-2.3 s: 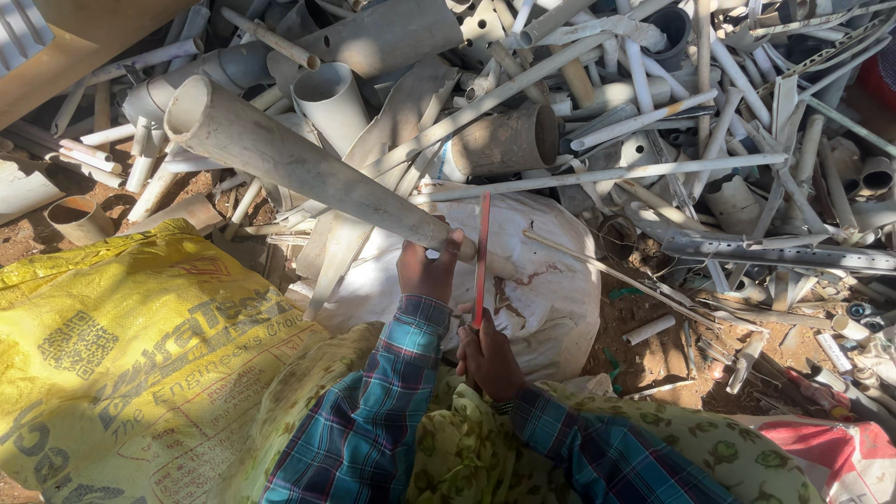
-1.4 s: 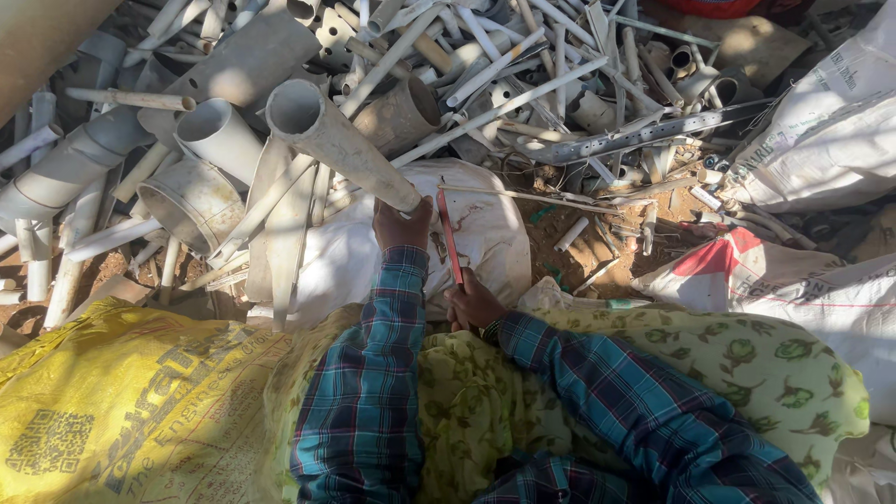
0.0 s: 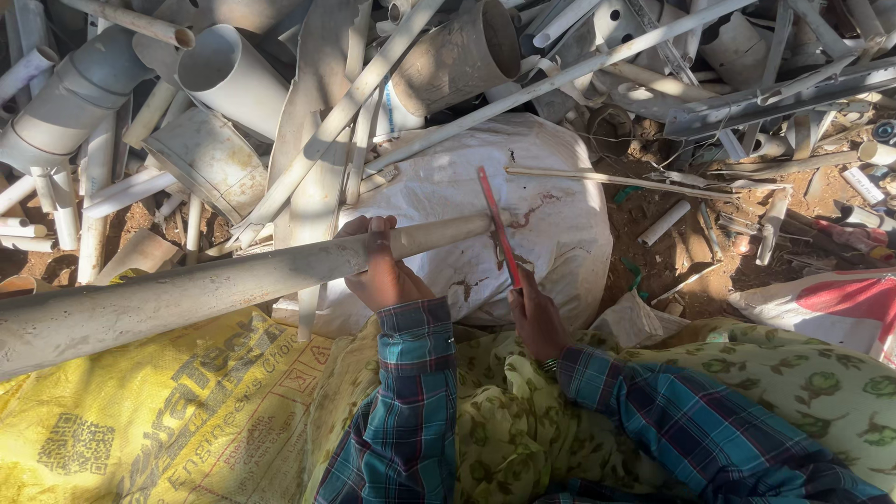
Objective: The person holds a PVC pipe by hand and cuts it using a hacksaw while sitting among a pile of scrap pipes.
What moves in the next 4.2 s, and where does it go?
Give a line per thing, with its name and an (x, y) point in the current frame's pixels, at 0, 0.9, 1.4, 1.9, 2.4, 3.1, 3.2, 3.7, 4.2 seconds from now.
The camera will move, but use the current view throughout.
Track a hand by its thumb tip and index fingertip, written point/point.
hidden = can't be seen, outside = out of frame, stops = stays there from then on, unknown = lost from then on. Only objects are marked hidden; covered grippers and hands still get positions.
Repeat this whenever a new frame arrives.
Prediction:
long grey PVC pipe: (245, 283) (264, 291) (255, 297) (246, 284) (276, 319) (246, 289) (244, 285) (233, 276) (225, 243)
red hacksaw blade: (500, 235) (490, 233) (456, 246) (499, 236) (504, 225) (514, 240) (491, 235) (457, 240) (495, 232)
left hand: (379, 225)/(363, 219) (407, 229)/(381, 218) (403, 233)/(379, 219) (391, 228)/(370, 220) (466, 243)/(446, 216) (441, 224)/(417, 205) (429, 224)/(404, 207) (390, 217)/(363, 207) (415, 215)/(368, 189)
right hand: (508, 299)/(515, 269) (501, 305)/(508, 266) (488, 315)/(493, 273) (502, 310)/(510, 274) (508, 290)/(516, 256) (506, 306)/(519, 269) (498, 303)/(500, 275) (486, 309)/(492, 274) (495, 308)/(507, 272)

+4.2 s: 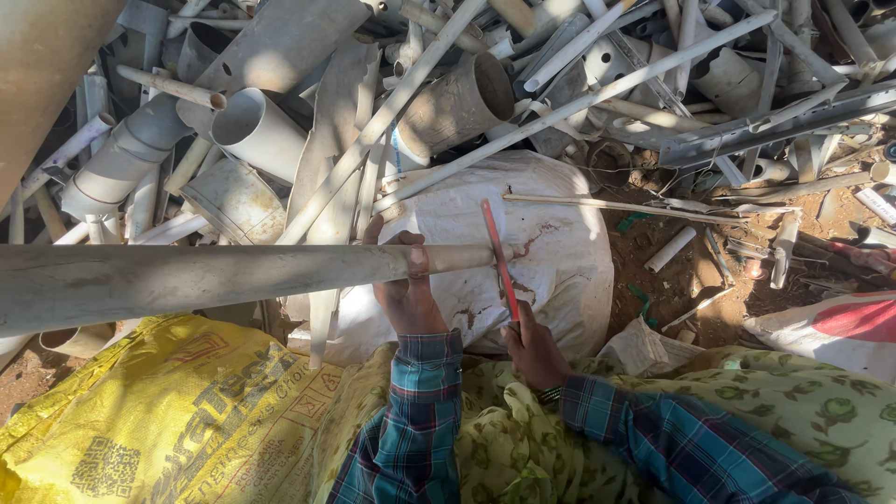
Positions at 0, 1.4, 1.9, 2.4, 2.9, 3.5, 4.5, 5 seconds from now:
long grey PVC pipe: (252, 273) (248, 259) (245, 244) (251, 238) (257, 241) (257, 236) (258, 246) (255, 238)
red hacksaw blade: (501, 263) (471, 272) (469, 274) (507, 276) (498, 271) (475, 267) (480, 264) (462, 273)
right hand: (502, 337)/(514, 301) (488, 339)/(494, 306) (485, 340)/(492, 307) (495, 341)/(503, 317) (493, 336)/(508, 304) (488, 335)/(496, 308) (486, 336)/(488, 309) (479, 338)/(488, 304)

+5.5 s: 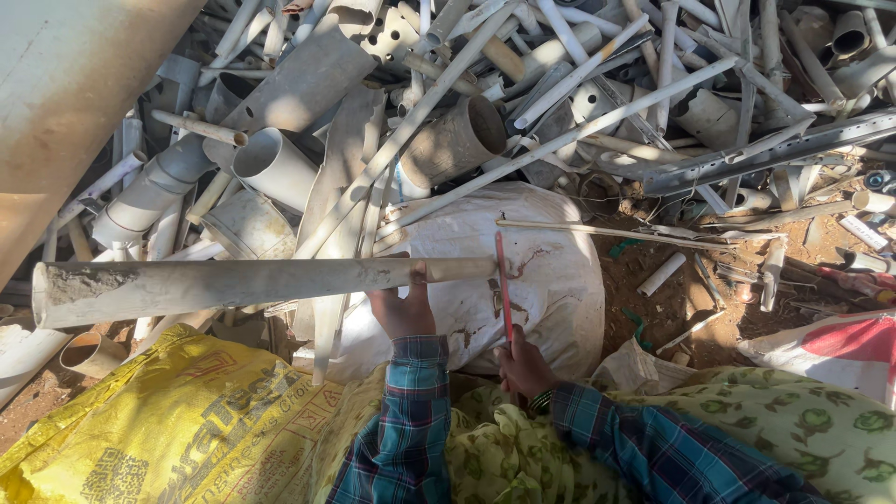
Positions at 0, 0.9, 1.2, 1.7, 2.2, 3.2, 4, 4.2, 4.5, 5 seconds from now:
long grey PVC pipe: (269, 281) (285, 280) (276, 279) (289, 273) (277, 275) (279, 279) (280, 289) (277, 287) (277, 287) (277, 272)
red hacksaw blade: (505, 291) (504, 290) (512, 301) (497, 291) (471, 293) (506, 294) (509, 293) (468, 290) (464, 296) (483, 285)
right hand: (496, 357)/(509, 332) (492, 354)/(498, 340) (495, 361)/(500, 345) (488, 357)/(490, 332) (484, 363)/(484, 332) (490, 359)/(495, 340) (493, 349)/(496, 337) (485, 354)/(488, 328) (480, 357)/(480, 329) (490, 355)/(491, 332)

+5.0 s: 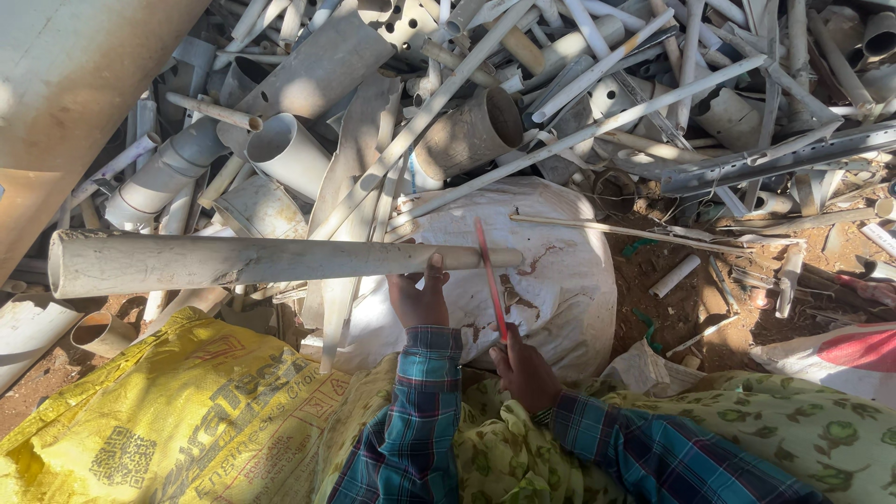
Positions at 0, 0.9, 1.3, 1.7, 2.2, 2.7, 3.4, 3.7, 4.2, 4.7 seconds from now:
long grey PVC pipe: (286, 259) (287, 266) (286, 271) (287, 268) (295, 278) (288, 274) (291, 283) (315, 273) (345, 259) (325, 268)
red hacksaw blade: (491, 280) (522, 288) (519, 288) (521, 288) (492, 282) (478, 286) (486, 283) (521, 287) (496, 278) (488, 283)
left hand: (438, 255)/(413, 247) (438, 258)/(414, 247) (439, 261)/(413, 249) (443, 260)/(417, 248) (456, 261)/(430, 251) (444, 266)/(420, 252) (453, 260)/(430, 254) (450, 259)/(427, 251) (464, 260)/(439, 248) (455, 261)/(432, 251)

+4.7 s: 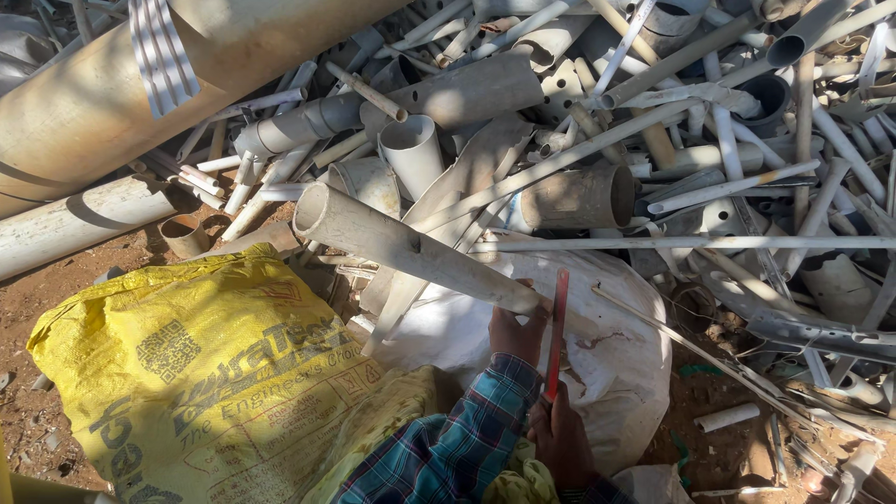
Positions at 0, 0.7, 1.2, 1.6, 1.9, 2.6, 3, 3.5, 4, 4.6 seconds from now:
long grey PVC pipe: (427, 259) (430, 265) (435, 261) (441, 249) (435, 251) (436, 241) (440, 236) (435, 253) (426, 252) (437, 247)
red hacksaw blade: (557, 336) (577, 364) (556, 340) (557, 338) (549, 336) (569, 347) (570, 347) (559, 338) (570, 346) (564, 336)
left hand: (546, 303)/(527, 285) (545, 306)/(528, 286) (551, 311)/(532, 285) (551, 306)/(532, 292) (538, 304)/(520, 284) (539, 303)/(522, 288) (544, 307)/(524, 287) (547, 318)/(528, 303) (538, 312)/(524, 305) (547, 310)/(526, 281)

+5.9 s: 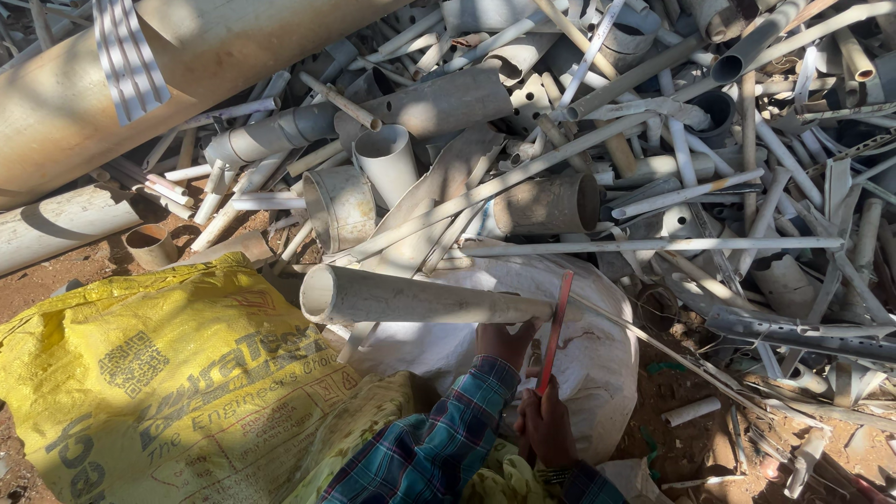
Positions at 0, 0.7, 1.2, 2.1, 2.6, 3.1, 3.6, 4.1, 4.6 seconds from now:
long grey PVC pipe: (431, 302) (396, 274) (417, 278) (413, 260) (439, 259) (434, 256) (436, 256) (453, 271) (442, 269)
red hacksaw blade: (554, 335) (542, 333) (555, 356) (561, 351) (549, 335) (549, 334) (563, 354) (563, 355) (546, 332)
left hand: (538, 320)/(520, 301) (525, 304)/(505, 290) (526, 307)/(506, 280) (521, 308)/(503, 284) (533, 322)/(519, 297) (529, 317)/(512, 290) (526, 307)/(504, 285) (536, 317)/(521, 295) (535, 309)/(517, 302)

